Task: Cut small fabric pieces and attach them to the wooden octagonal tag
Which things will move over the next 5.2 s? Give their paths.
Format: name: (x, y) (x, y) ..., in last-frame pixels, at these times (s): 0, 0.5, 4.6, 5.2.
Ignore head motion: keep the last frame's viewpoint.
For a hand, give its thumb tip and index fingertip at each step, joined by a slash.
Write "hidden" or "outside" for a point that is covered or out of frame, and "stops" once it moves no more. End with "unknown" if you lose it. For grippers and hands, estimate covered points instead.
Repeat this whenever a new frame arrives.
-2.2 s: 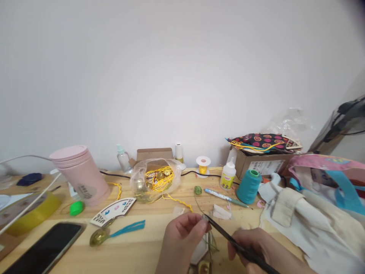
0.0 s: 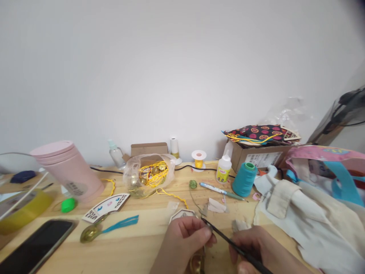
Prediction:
black scissors: (237, 249) (238, 250) (235, 239) (256, 233)
small grey fabric flower cutout: (208, 227) (208, 227) (213, 222) (216, 235)
right hand: (236, 269)/outside (233, 268)/outside (226, 251)/(234, 255) (253, 231)/(240, 222)

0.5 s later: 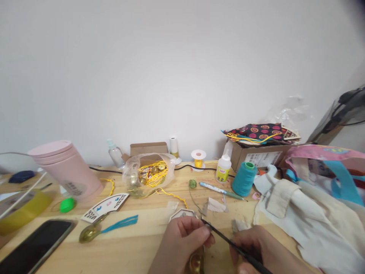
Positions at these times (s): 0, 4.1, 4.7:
black scissors: (237, 250) (235, 238) (256, 232)
small grey fabric flower cutout: (207, 227) (213, 222) (215, 235)
right hand: (232, 268)/outside (225, 250)/(233, 254) (252, 231)/(240, 222)

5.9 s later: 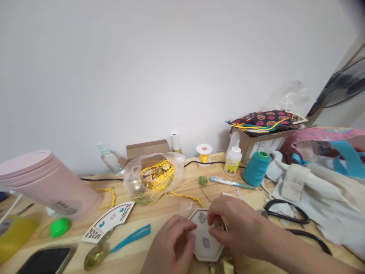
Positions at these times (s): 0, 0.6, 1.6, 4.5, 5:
wooden octagonal tag: (204, 234) (210, 234) (214, 250) hidden hidden
small grey fabric flower cutout: (206, 243) (202, 236) (202, 241) (199, 238) (199, 238)
small grey fabric flower cutout: (201, 218) (201, 218) (201, 225) (198, 227) (198, 227)
olive green cord with brass bell: (226, 263) (229, 243) (235, 250) (238, 247) (238, 247)
left hand: (192, 237)/(198, 233) (202, 236)/(202, 225) (199, 240)/(202, 222) unknown
right hand: (216, 229)/(210, 228) (232, 214)/(230, 220) (250, 235)/(241, 241) (224, 231)/(212, 216) (227, 251)/(214, 252)

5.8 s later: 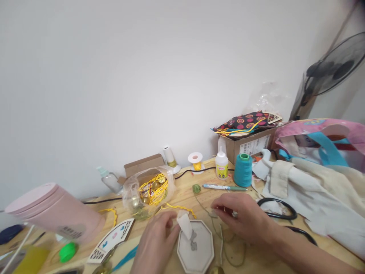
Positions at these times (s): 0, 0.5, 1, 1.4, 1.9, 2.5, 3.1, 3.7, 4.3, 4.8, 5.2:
translucent white adhesive sheet: (185, 225) (199, 227) (184, 217) (177, 211) (198, 220) (205, 228) (204, 230) (200, 230) (199, 230) (200, 226) (204, 225)
left hand: (179, 219)/(178, 215) (187, 217)/(190, 222) (181, 217)/(179, 215) (176, 213)/(173, 222) (200, 227)/(196, 218) (209, 238)/(203, 213) (206, 230)/(206, 233) (190, 225)/(193, 221) (190, 236)/(192, 235) (190, 233)/(192, 232) (190, 239)/(192, 242)
right hand: (218, 209)/(213, 214) (218, 212)/(213, 218) (218, 222)/(217, 217) (219, 200)/(221, 206) (211, 221)/(210, 216) (208, 223)/(206, 221) (208, 231)/(205, 231) (213, 228)/(209, 233) (213, 225)/(211, 232) (214, 221)/(214, 228) (214, 220)/(213, 227)

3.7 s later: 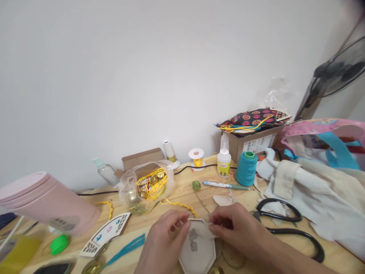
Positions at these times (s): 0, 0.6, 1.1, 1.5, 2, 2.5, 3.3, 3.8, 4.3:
small grey fabric flower cutout: (193, 234) (193, 234) (193, 237) (193, 239) (200, 239) stops
translucent white adhesive sheet: (200, 229) (200, 229) (201, 225) (205, 224) (206, 223) stops
left hand: (188, 222)/(192, 218) (188, 233)/(190, 232) (188, 230)/(191, 230) (188, 237)/(190, 241) (191, 227)/(196, 228) (194, 235)/(198, 238) (185, 224)/(187, 215) (181, 247)/(191, 247) (181, 252)/(193, 253)
right hand: (213, 227)/(209, 232) (213, 223)/(211, 230) (214, 220)/(214, 227) (215, 218)/(213, 226) stops

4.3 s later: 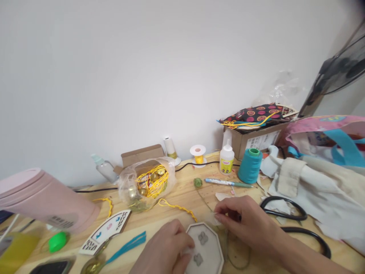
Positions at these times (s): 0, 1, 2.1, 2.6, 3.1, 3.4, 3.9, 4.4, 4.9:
wooden octagonal tag: (203, 250) (204, 263) stops
small grey fabric flower cutout: (203, 238) (203, 238) (203, 238) (203, 238) (203, 241) (202, 242) (204, 252) stops
translucent white adhesive sheet: (210, 219) (210, 221) (194, 219) (195, 219) (196, 219) (195, 219) (196, 220) stops
left hand: (183, 250)/(195, 251) (182, 237)/(186, 242) (192, 213)/(196, 219) (193, 215)/(195, 223) (193, 216)/(196, 222) (192, 215)/(196, 222) (193, 217)/(196, 226) (193, 218)/(196, 226) (193, 220)/(197, 228)
right hand: (219, 215)/(217, 222) (214, 218)/(217, 222) (205, 259)/(206, 261) (227, 238)/(223, 248) (210, 241)/(212, 245) (208, 242)/(211, 249) (212, 249)/(212, 255) (209, 255)/(213, 266) (210, 249)/(212, 258)

